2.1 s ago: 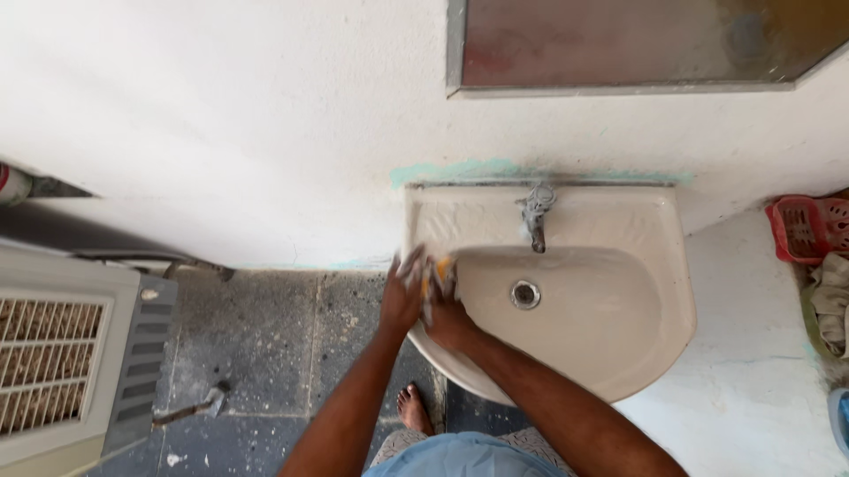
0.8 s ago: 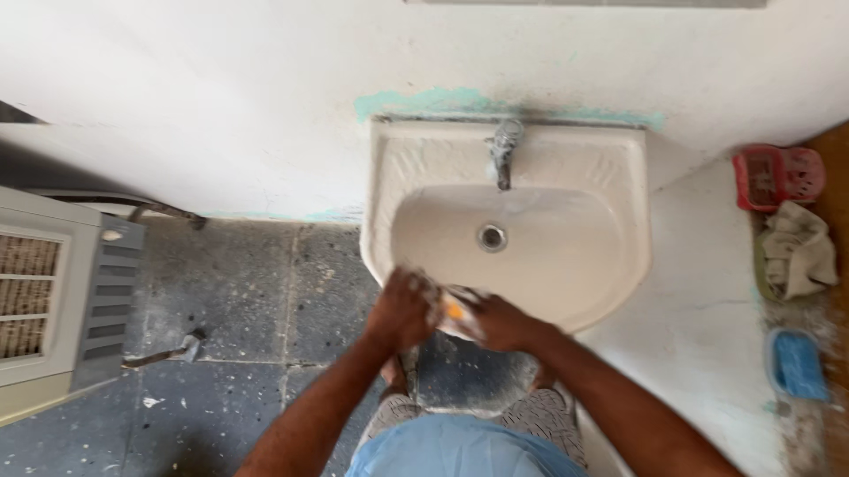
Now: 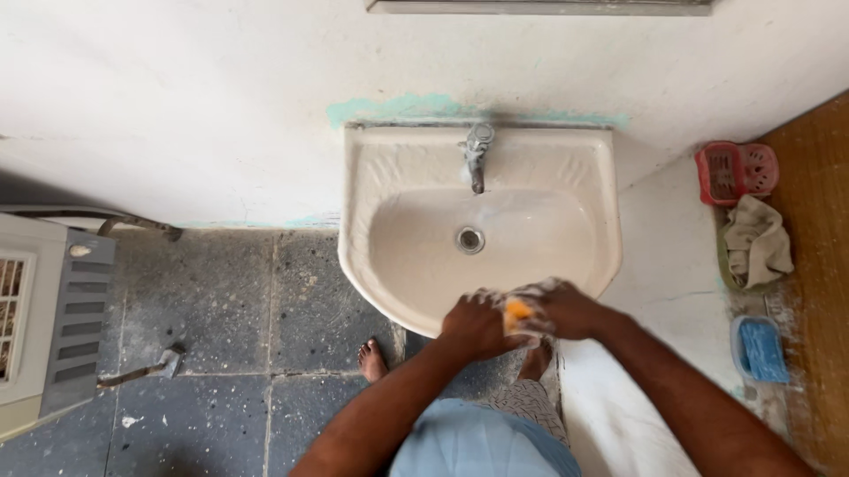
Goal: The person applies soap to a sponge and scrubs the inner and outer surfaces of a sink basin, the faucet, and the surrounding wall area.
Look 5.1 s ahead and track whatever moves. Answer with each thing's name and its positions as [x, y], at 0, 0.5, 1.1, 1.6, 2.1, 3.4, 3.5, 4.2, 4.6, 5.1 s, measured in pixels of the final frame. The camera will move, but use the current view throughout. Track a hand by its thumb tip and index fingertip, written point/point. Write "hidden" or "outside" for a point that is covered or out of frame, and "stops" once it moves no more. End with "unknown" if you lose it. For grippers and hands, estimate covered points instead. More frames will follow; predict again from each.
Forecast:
orange scrubbing sponge: [519, 311] [510, 285] [497, 284] [457, 298] [444, 286] [519, 218] [478, 222] [482, 237] [484, 256] [472, 256]
left hand: [527, 350]/[487, 326] [466, 314]/[451, 275] [476, 298]/[469, 256] [445, 283]/[449, 253] [425, 266]/[429, 238] [401, 200]/[431, 163] [422, 202]/[468, 176] [385, 228]/[382, 192] [404, 247]/[410, 213] [463, 286]/[458, 244]
right hand: [517, 328]/[512, 297] [511, 302]/[498, 271] [505, 300]/[491, 267] [469, 305]/[460, 271] [453, 300]/[433, 268] [509, 209]/[519, 218] [471, 213]/[483, 219] [488, 260]/[481, 240] [489, 273]/[483, 246] [480, 274]/[477, 239]

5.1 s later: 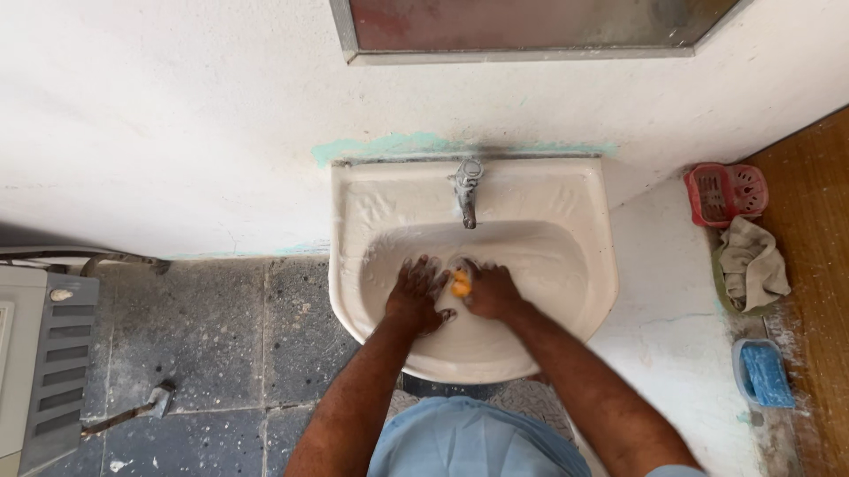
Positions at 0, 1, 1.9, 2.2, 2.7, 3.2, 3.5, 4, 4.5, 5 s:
orange scrubbing sponge: [462, 282] [471, 278] [469, 275] [469, 275] [478, 274] [476, 276] [474, 277] [467, 276] [479, 277] [467, 279]
right hand: [470, 301]/[466, 265] [486, 297]/[467, 275] [487, 294]/[465, 274] [481, 296]/[463, 273] [489, 287]/[470, 268] [489, 292]/[470, 274] [487, 291]/[465, 275] [476, 286]/[465, 273] [489, 293]/[471, 271] [482, 299]/[465, 277]

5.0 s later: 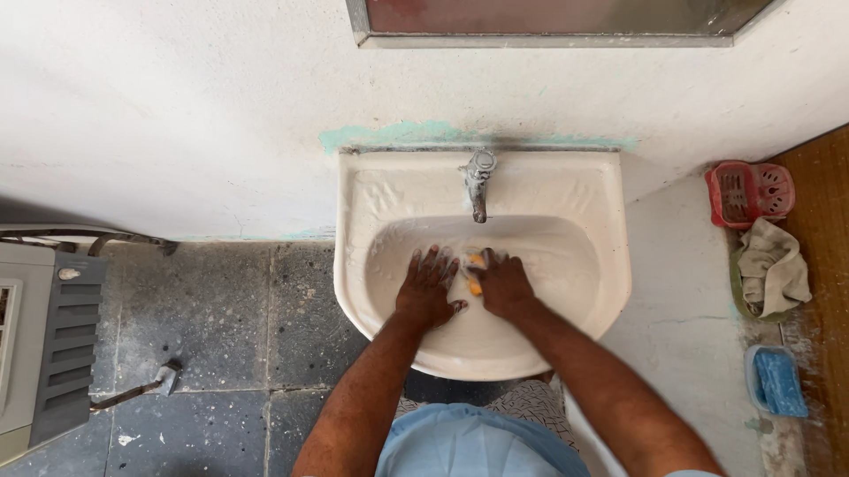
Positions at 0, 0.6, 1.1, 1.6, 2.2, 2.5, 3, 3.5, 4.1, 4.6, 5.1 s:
orange scrubbing sponge: [476, 273] [439, 252] [485, 235] [507, 201] [557, 182] [524, 186] [540, 204] [496, 162] [487, 188] [481, 206] [491, 225]
left hand: [466, 306]/[456, 260] [423, 281]/[430, 245] [395, 236]/[419, 192] [422, 234]/[438, 192] [420, 221]/[458, 201] [433, 230]/[457, 196] [458, 231]/[455, 186] [442, 177]/[469, 154] [463, 176]/[472, 161] [464, 192]/[463, 166] [455, 205]/[470, 173]
right hand: [490, 294]/[474, 270] [441, 257]/[447, 234] [472, 237]/[494, 224] [505, 226]/[518, 192] [547, 203]/[566, 177] [528, 215]/[529, 183] [540, 201]/[530, 191] [462, 188]/[495, 145] [461, 205]/[494, 171] [473, 228]/[495, 182] [489, 237]/[487, 209]

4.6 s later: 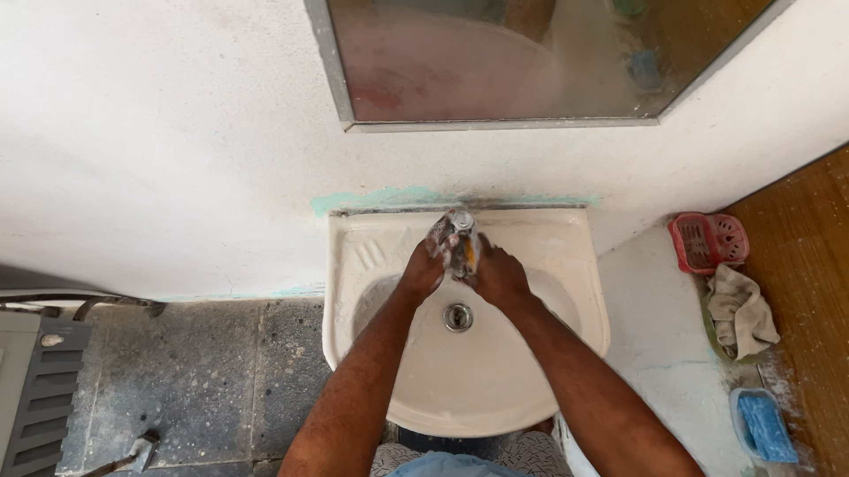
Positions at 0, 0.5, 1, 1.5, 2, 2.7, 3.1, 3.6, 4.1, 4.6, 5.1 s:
orange scrubbing sponge: [470, 254] [480, 273] [467, 255] [466, 258] [463, 264] [516, 239] [551, 233] [542, 233] [515, 237] [498, 222] [497, 231]
left hand: [452, 242]/[451, 218] [445, 255]/[458, 224] [446, 249]/[459, 230] [449, 255]/[455, 236] [455, 259]/[452, 234] [479, 274]/[449, 235] [473, 277]/[449, 233] stops
right hand: [463, 276]/[482, 232] [478, 285]/[475, 258] [475, 262]/[474, 242] [472, 263]/[469, 242] [472, 268]/[466, 249] [508, 260]/[518, 234] [542, 250]/[553, 233] [547, 232]/[555, 217] [507, 272]/[519, 241] [501, 254]/[499, 226] [508, 251]/[503, 232]

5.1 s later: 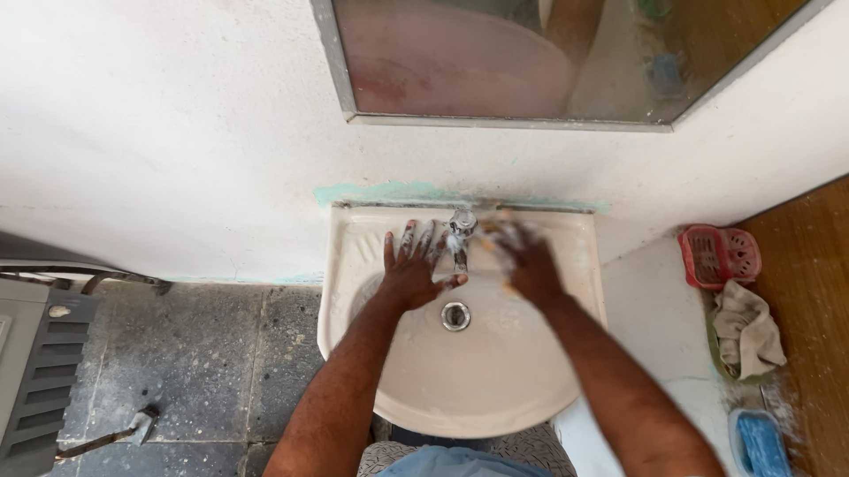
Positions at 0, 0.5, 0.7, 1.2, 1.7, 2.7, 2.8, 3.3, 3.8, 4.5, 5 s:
orange scrubbing sponge: [495, 233] [496, 225] [531, 229] [553, 240] [582, 231] [482, 243] [477, 246] [487, 239] [514, 247] [413, 339] [449, 322]
left hand: [465, 281]/[443, 233] [466, 281]/[441, 229] [465, 280]/[441, 230] [463, 282]/[439, 230] [463, 279]/[437, 229] [443, 280]/[433, 232] [398, 273]/[399, 230] [394, 277]/[392, 230] [375, 297]/[392, 278] [399, 328]/[387, 301] [397, 333]/[375, 333]
right hand: [505, 254]/[501, 234] [496, 237]/[518, 213] [518, 255]/[522, 230] [544, 260]/[554, 232] [569, 242]/[604, 222] [471, 276]/[487, 233] [460, 276]/[469, 239] [454, 273]/[471, 235] [496, 275]/[507, 244] [425, 364]/[418, 327] [450, 346]/[453, 313]

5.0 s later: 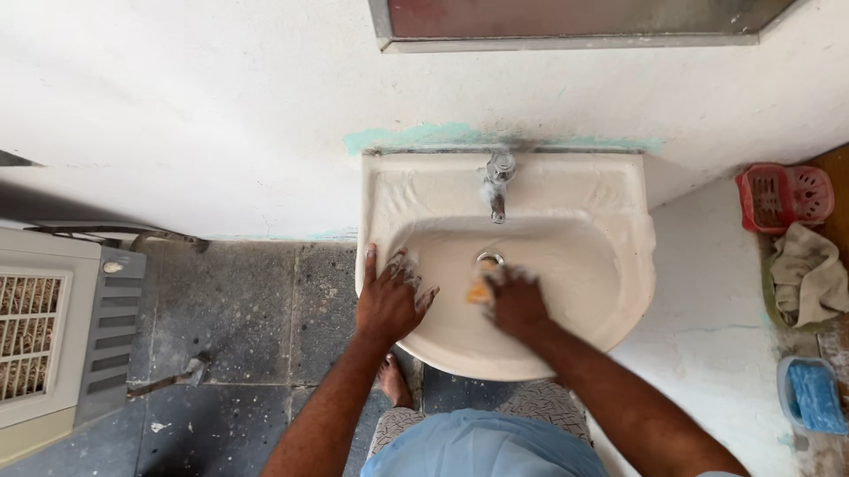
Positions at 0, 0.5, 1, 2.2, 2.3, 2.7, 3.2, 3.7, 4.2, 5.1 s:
orange scrubbing sponge: [483, 282] [488, 280] [485, 282] [441, 335] [484, 343] [426, 333] [561, 235] [489, 253] [454, 174] [445, 194]
left hand: [434, 292]/[410, 293] [455, 314]/[456, 282] [459, 309]/[462, 276] [432, 305]/[420, 289] [431, 296]/[418, 284] [430, 289]/[425, 277] [412, 262]/[416, 219] [494, 274]/[483, 246] [477, 208]/[468, 174] [455, 218]/[452, 186]
right hand: [484, 307]/[487, 274] [492, 298]/[494, 264] [483, 296]/[488, 270] [452, 354]/[448, 308] [478, 378]/[469, 329] [412, 362]/[409, 319] [569, 241]/[577, 217] [506, 231]/[504, 236] [522, 236]/[533, 184] [527, 241]/[524, 184]

